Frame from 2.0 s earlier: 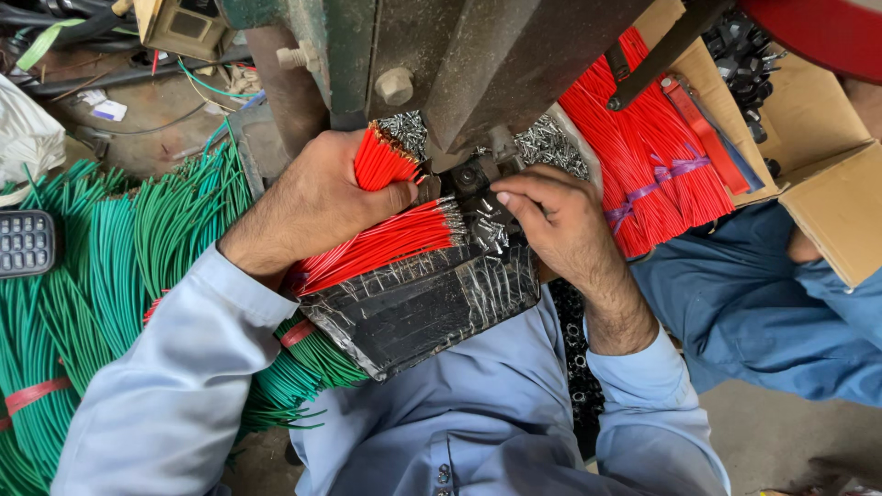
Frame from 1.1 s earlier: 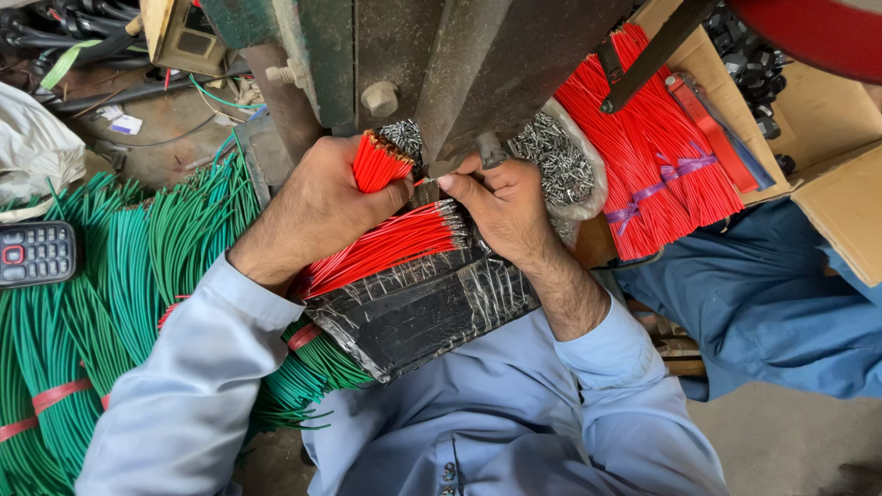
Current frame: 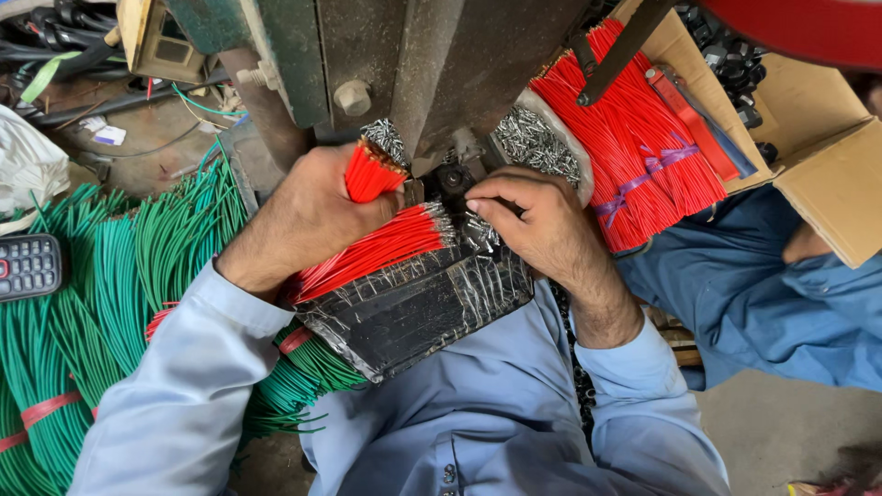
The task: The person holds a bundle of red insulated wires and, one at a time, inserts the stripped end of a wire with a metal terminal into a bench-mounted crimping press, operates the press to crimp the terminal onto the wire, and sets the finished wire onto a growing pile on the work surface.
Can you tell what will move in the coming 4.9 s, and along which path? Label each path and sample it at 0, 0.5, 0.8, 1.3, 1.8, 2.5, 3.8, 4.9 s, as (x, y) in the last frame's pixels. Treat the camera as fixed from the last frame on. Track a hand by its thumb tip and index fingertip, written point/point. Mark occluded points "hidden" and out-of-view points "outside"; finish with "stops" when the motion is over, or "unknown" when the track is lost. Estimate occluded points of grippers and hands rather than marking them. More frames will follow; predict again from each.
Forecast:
small metal terminal: hidden (478, 213) (479, 193) (428, 175) (425, 179) (427, 177) (423, 178) hidden
right hand: (480, 206)/(478, 197) (485, 215)/(485, 206) (490, 192)/(481, 180) (441, 179)/(439, 169) (437, 189)/(434, 178) (439, 175)/(435, 172) stops

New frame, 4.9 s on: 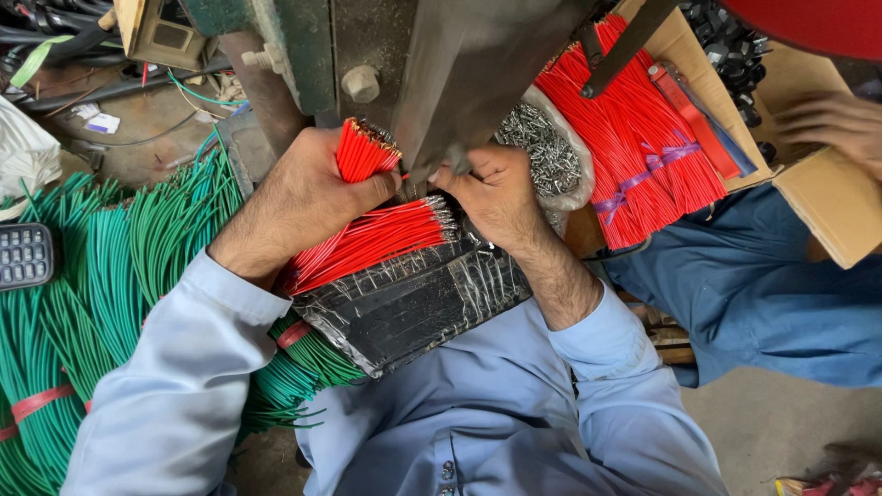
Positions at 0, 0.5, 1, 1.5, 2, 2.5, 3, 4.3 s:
bundle of red wires: (364, 154) (382, 173) (367, 159) stops
small metal terminal: hidden hidden hidden (473, 210) (469, 207) (432, 172) hidden hidden
left hand: (390, 182)/(392, 179) (407, 205)/(397, 191) (403, 189)/(399, 184) (404, 190)/(398, 181) (401, 191)/(395, 182) (394, 180)/(390, 177) stops
right hand: (436, 173)/(433, 169) (467, 191)/(460, 184) (502, 215)/(493, 200) (487, 218)/(484, 203) (491, 202)/(492, 195) (445, 171)/(440, 166) (440, 174)/(437, 171) (479, 176)/(480, 173)

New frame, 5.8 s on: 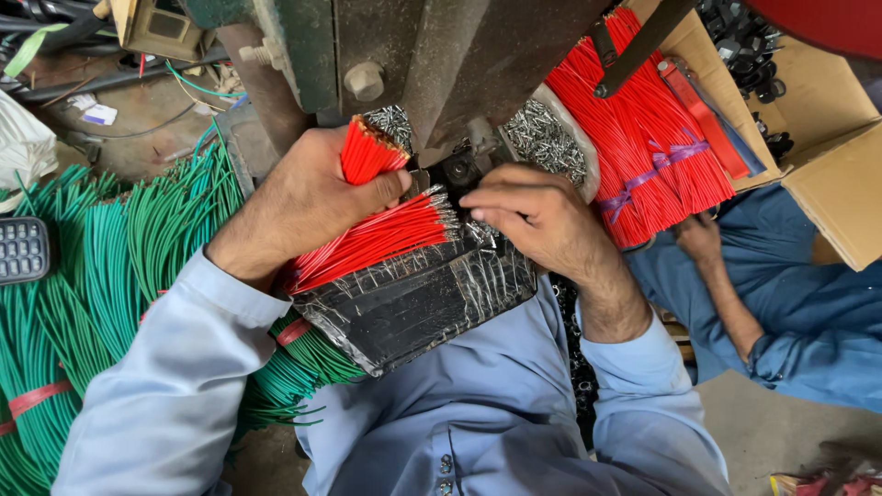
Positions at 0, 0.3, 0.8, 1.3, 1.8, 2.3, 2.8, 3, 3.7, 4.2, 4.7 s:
bundle of red wires: (369, 153) (371, 155) (367, 153) (365, 151) (374, 158) (367, 151) (349, 153) (334, 147) (331, 147) (321, 144) (330, 149)
small metal terminal: hidden (475, 236) (430, 168) (431, 179) (432, 193) hidden hidden hidden hidden hidden hidden
left hand: (404, 182)/(398, 178) (407, 189)/(404, 179) (396, 176)/(394, 173) (388, 179)/(389, 173) (409, 194)/(405, 183) (398, 186)/(389, 180) (384, 182)/(382, 162) (378, 161)/(357, 138) (378, 154)/(361, 129) (361, 164)/(347, 148) (364, 169)/(349, 148)
right hand: (480, 217)/(470, 202) (476, 232)/(480, 222) (449, 168)/(446, 162) (440, 169)/(439, 172) (445, 193)/(442, 183) (441, 218)/(435, 203) (423, 237)/(420, 221) (421, 238)/(418, 226) (423, 238)/(415, 219) (420, 243)/(416, 225) (423, 246)/(417, 226)

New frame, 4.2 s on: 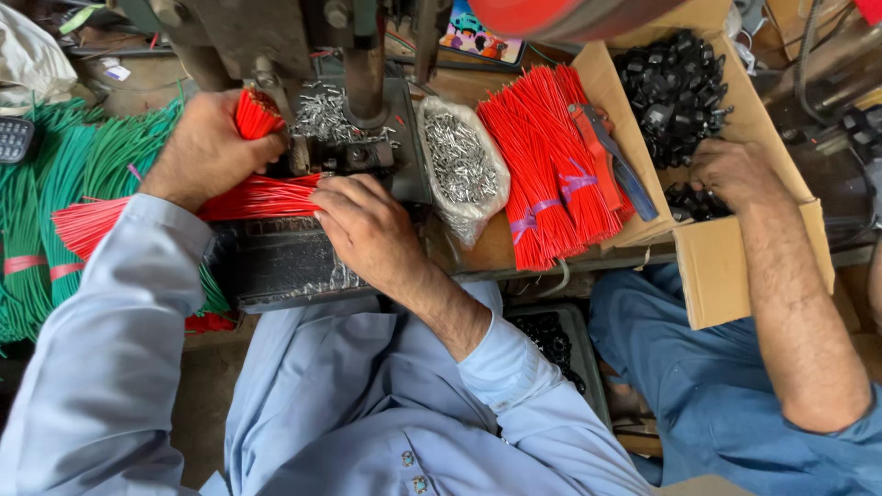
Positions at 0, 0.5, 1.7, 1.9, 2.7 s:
bundle of red wires: (256, 116) (269, 124) (261, 149) (262, 146) (283, 139)
left hand: (288, 139)/(282, 126) (294, 147)/(288, 129) (280, 180)/(285, 174) (277, 171)/(296, 176) (302, 170)/(311, 172)
right hand: (318, 212)/(314, 195) (324, 218)/(319, 198) (323, 228)/(321, 209) (325, 228)/(325, 212) (421, 201)/(419, 189)

